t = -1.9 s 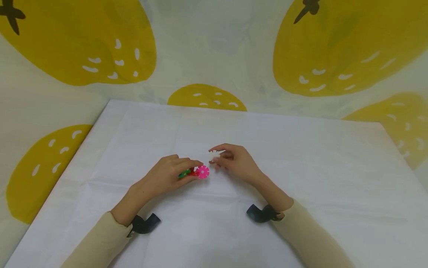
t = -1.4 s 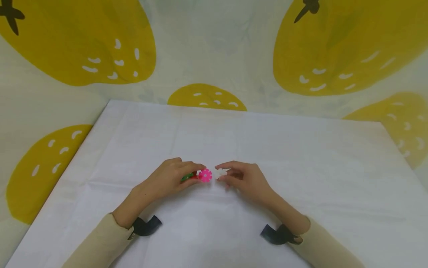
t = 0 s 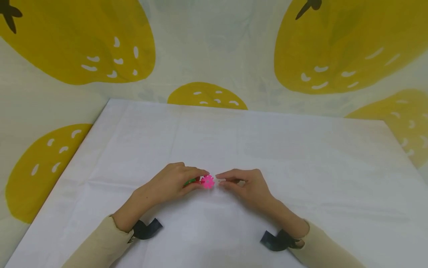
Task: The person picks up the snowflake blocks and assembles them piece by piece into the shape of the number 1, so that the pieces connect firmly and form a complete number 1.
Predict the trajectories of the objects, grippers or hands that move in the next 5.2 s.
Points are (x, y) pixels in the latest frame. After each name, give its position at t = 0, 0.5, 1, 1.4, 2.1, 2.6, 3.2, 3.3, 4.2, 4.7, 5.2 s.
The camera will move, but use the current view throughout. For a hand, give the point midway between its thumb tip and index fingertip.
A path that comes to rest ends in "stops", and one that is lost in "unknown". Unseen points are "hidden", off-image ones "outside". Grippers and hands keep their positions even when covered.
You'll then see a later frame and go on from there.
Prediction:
multicolored snowflake block chain: (194, 181) (201, 182) (204, 182) (205, 183) (203, 181) (202, 174) (213, 164) (215, 163) (234, 166) stops
white snowflake block: (219, 180) (217, 182) (218, 182) (219, 183) (226, 175) (235, 167) (257, 159) (259, 157) (267, 147) (257, 139) (245, 134)
left hand: (209, 183) (210, 185) (210, 184) (212, 184) (215, 181) (201, 171) (184, 163) (185, 165) (214, 190) (227, 202) (233, 204)
right hand: (223, 183) (223, 187) (224, 188) (224, 187) (229, 177) (240, 168) (263, 159) (265, 158) (272, 142) (260, 136) (249, 131)

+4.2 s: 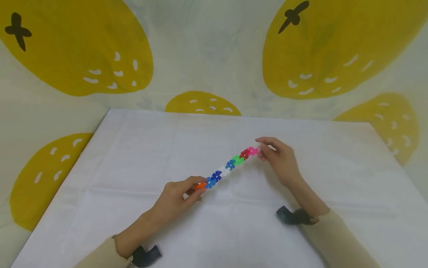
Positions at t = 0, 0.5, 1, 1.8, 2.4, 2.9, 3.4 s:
white snowflake block: (258, 149) (249, 142) (238, 138) (233, 137) stops
left hand: (209, 190) (221, 201) (227, 203) (238, 202) (237, 204) (238, 204) (241, 205)
right hand: (263, 144) (253, 139) (242, 134) (235, 134) stops

